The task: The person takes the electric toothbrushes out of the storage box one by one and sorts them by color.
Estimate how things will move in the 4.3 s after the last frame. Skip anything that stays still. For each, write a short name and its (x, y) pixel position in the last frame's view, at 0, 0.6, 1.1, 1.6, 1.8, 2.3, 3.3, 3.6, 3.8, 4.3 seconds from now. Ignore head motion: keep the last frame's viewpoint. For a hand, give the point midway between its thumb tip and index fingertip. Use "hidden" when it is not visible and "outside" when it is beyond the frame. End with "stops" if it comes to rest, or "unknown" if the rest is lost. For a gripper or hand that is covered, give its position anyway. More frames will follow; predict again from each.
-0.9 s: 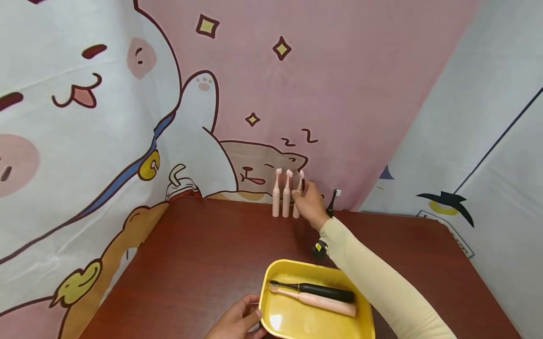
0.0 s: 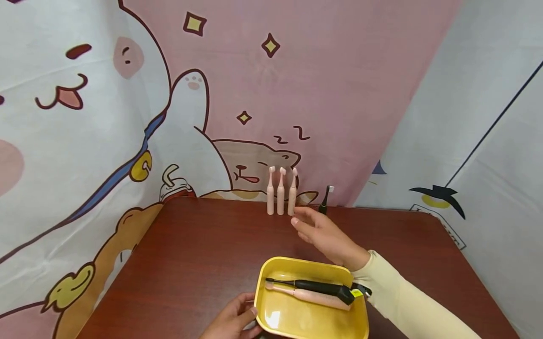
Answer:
pink electric toothbrush: (311, 297) (311, 297) (311, 297) (310, 302) (311, 306) (314, 319) (317, 318) (321, 313) (321, 305) (328, 290)
right hand: (297, 216) (301, 267) (307, 273) (301, 291) (303, 296) (299, 308) (308, 321) (313, 322) (315, 308) (323, 278)

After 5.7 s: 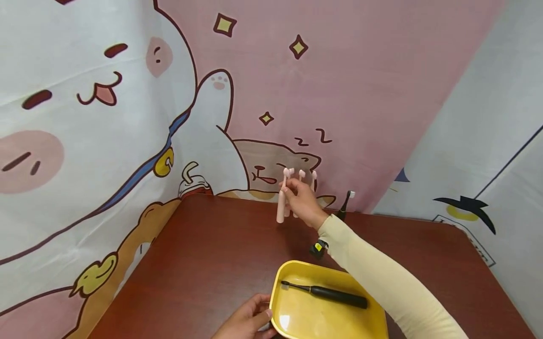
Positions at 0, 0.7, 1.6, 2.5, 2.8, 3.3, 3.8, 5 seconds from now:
right hand: (286, 187) (282, 185) (280, 185) (282, 178) (286, 180) (293, 193) (304, 238) (327, 284)

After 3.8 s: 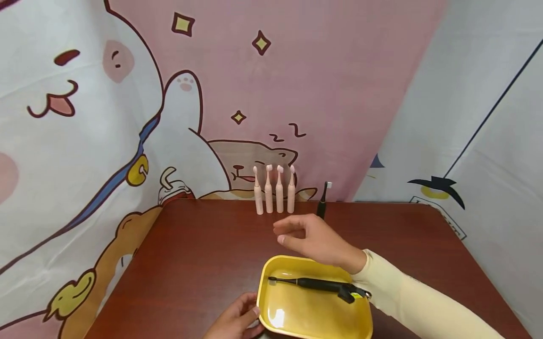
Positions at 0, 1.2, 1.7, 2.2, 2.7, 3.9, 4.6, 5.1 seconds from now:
black electric toothbrush: (313, 283) (313, 287) (314, 311) (314, 326) (316, 328) (328, 264) (350, 202) (339, 209)
right hand: (281, 233) (309, 276) (306, 301) (303, 318) (305, 329) (328, 252) (359, 193) (347, 198)

